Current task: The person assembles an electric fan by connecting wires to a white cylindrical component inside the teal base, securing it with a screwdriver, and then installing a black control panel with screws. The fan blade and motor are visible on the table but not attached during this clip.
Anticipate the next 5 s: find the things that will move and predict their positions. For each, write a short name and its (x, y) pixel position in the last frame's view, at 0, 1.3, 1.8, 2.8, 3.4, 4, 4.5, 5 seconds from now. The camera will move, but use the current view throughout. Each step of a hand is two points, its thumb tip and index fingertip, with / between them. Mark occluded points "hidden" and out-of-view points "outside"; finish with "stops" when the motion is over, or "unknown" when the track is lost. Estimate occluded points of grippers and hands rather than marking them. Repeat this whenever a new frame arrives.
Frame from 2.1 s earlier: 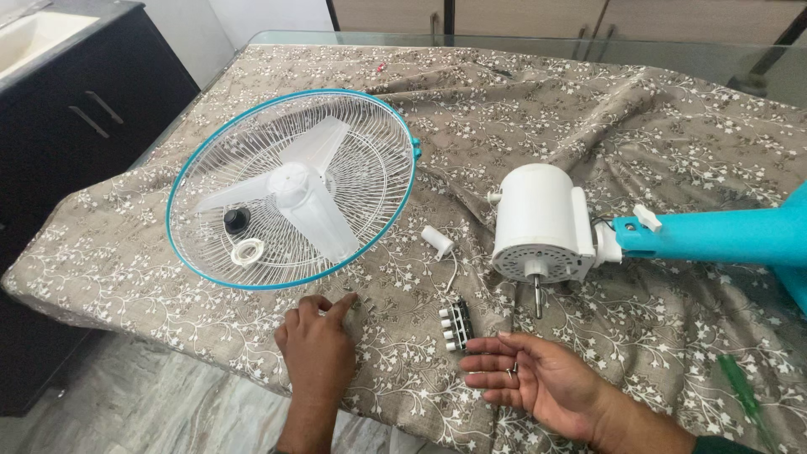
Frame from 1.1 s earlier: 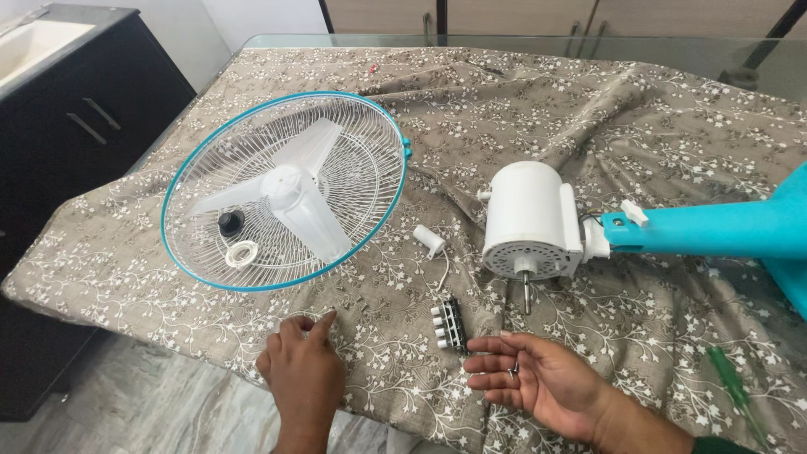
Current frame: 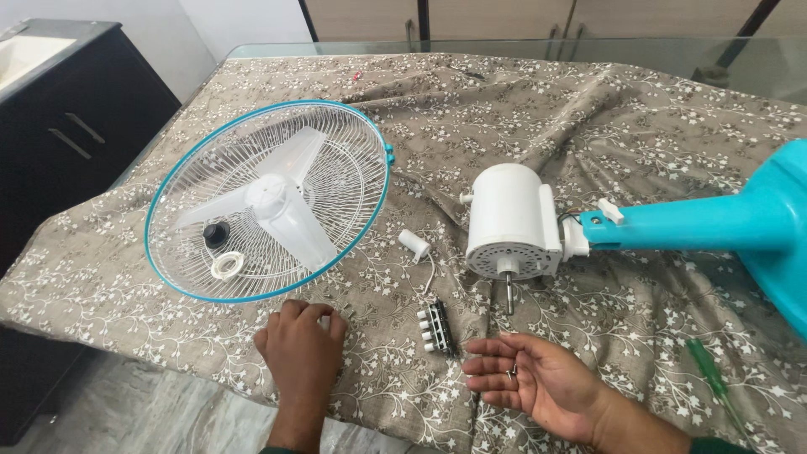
black switch panel with white buttons: (436, 329) (442, 331) (598, 389) (640, 382) outside outside stops
white cylindrical capacitor with wires: (414, 243) (414, 243) (414, 243) (426, 244) (796, 414) (768, 398) stops
bunch of small metal screws: (513, 372) (565, 369) hidden hidden hidden hidden outside outside
left hand: (336, 314)/(329, 314) (473, 373)/(432, 297) outside/(610, 343) (415, 256)/(415, 265) (784, 383)/(779, 387) (714, 360)/(711, 341) (682, 333)/(672, 320) (642, 321)/(631, 294)
right hand: (510, 333)/(471, 350) (560, 331)/(525, 345) (615, 382)/(598, 370) (674, 383)/(665, 380) outside outside outside outside

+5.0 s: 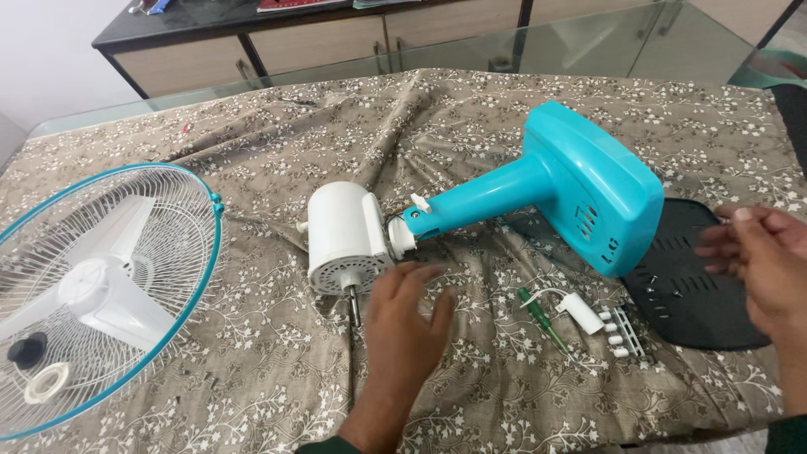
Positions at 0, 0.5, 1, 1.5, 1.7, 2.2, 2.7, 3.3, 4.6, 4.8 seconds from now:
white cylindrical capacitor with wires: (581, 313) (581, 313) (581, 313) (581, 313) (581, 313) (581, 313) (581, 313) (581, 313) (432, 379) (408, 373)
teal fan stand with white motor: (492, 195) (497, 194) (493, 183) (473, 145) (466, 144) (442, 165) (403, 178) (403, 186) stops
left hand: (453, 292)/(440, 272) (374, 299)/(375, 316) (348, 271)/(365, 289) (329, 170)/(340, 189) (329, 154)/(337, 172) (324, 149)/(308, 145) (336, 244)/(342, 221) (313, 282)/(280, 270) (409, 330)/(419, 331) (389, 319)/(401, 322)
right hand: (737, 213)/(718, 213) (612, 222)/(629, 170) (586, 213)/(605, 201) (507, 202)/(516, 199) (457, 212)/(465, 214) (391, 238)/(397, 218) (353, 281)/(340, 228) (440, 400)/(420, 370) (435, 382)/(421, 363) (443, 332)/(436, 313)

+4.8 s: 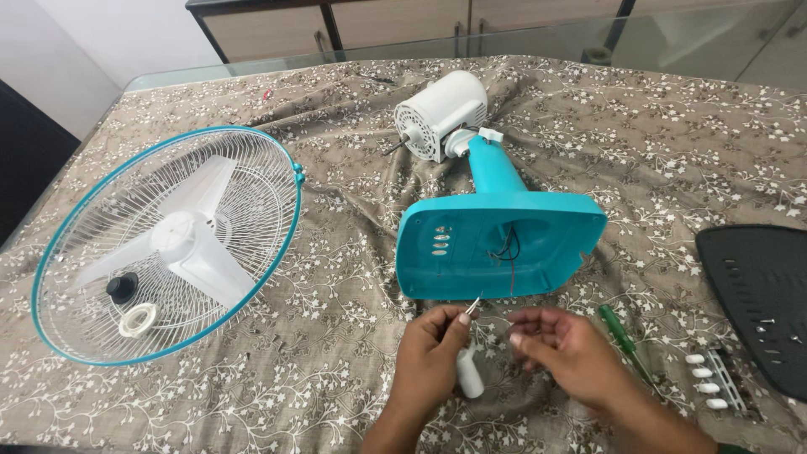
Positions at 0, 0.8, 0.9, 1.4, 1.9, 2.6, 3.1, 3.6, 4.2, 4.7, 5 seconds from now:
white cylindrical capacitor with wires: (469, 375) (467, 371) (473, 373) (496, 357) (500, 360) (493, 376) (492, 376) (499, 368) (500, 366) (497, 360) (497, 360)
left hand: (465, 318)/(476, 323) (462, 301)/(469, 310) (473, 301)/(478, 308) (505, 290)/(508, 298) (508, 298)/(507, 306) (508, 315)/(513, 319) (508, 313)/(516, 320) (504, 305)/(507, 309) (512, 295)/(510, 291) (518, 299)/(520, 291) (518, 300)/(518, 293)
right hand: (517, 340)/(509, 318) (504, 293)/(508, 280) (511, 301)/(515, 291) (518, 309)/(519, 300) (525, 298)/(520, 290) (531, 293)/(526, 284) (527, 317)/(521, 302) (520, 307)/(518, 301) (522, 304)/(519, 299) stops

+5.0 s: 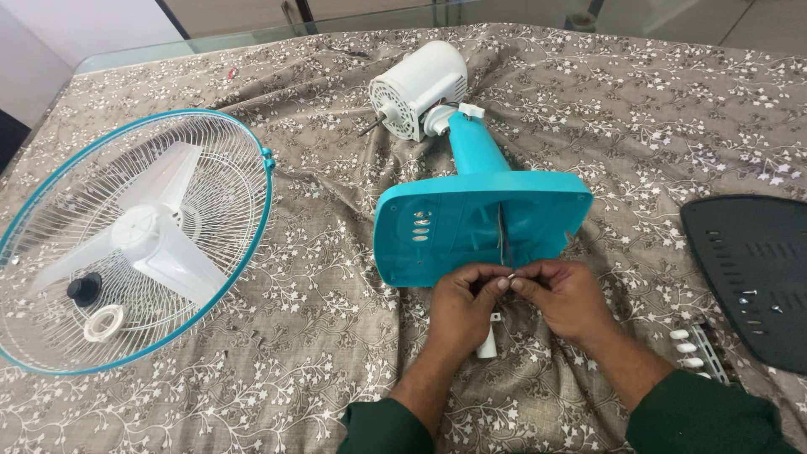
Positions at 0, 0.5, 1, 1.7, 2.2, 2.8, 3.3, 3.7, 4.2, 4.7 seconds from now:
right hand: (516, 285)/(511, 279) (519, 282)/(509, 276) (517, 282)/(518, 254) (518, 280)/(517, 268) (521, 293)/(531, 286) (523, 294)/(515, 270) (523, 282)/(522, 288) (534, 292)/(522, 272) (525, 282)/(527, 288) (522, 291)/(521, 275)

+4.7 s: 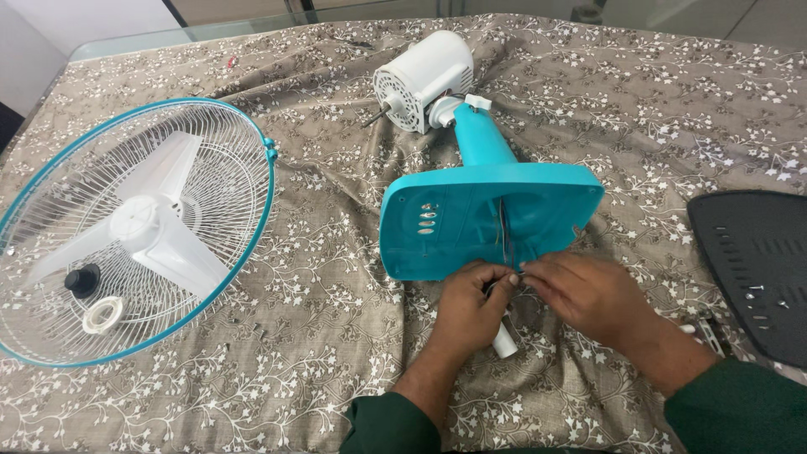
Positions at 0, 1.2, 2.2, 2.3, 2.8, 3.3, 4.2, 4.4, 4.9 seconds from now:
right hand: (530, 286)/(530, 270) (532, 279)/(529, 271) (536, 283)/(534, 283) (530, 272)/(531, 286) (529, 288)/(530, 273) (537, 273)/(535, 293) (522, 272)/(529, 272) (517, 271)/(530, 275) (580, 264)/(585, 286)

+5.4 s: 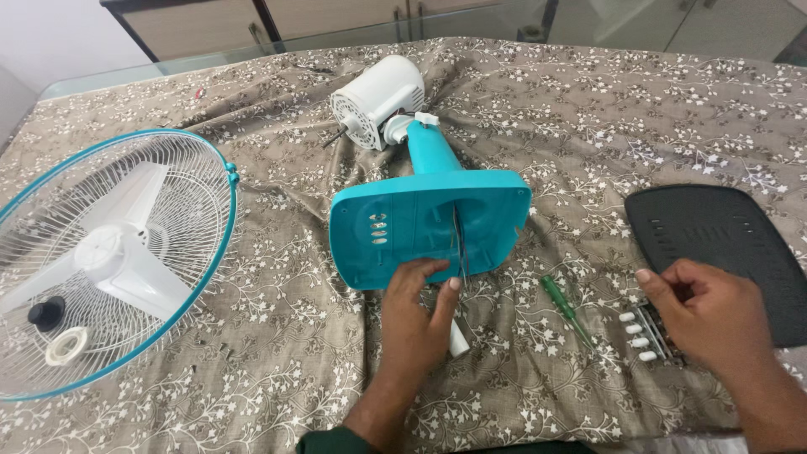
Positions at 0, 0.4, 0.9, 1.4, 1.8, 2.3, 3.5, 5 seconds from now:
white cylindrical capacitor with wires: (456, 338) (456, 338) (456, 338) (456, 338) (456, 338) (456, 338) (456, 338) (422, 283)
tiny white wire sleeve: hidden hidden hidden hidden hidden (193, 362) (261, 333) (510, 310)
left hand: (453, 282)/(443, 267) (360, 366)/(354, 352) (186, 421)/(174, 412) (153, 388)/(148, 375) (153, 387)/(146, 383) (160, 386)/(155, 384) (186, 373)/(178, 356) (432, 277)/(423, 246)
right hand: (640, 277)/(660, 298) (520, 307)/(551, 311) (335, 400)/(352, 378) (210, 399)/(197, 368) (198, 372)/(182, 344) (192, 364)/(198, 354) (262, 334)/(264, 333) (523, 311)/(516, 312)

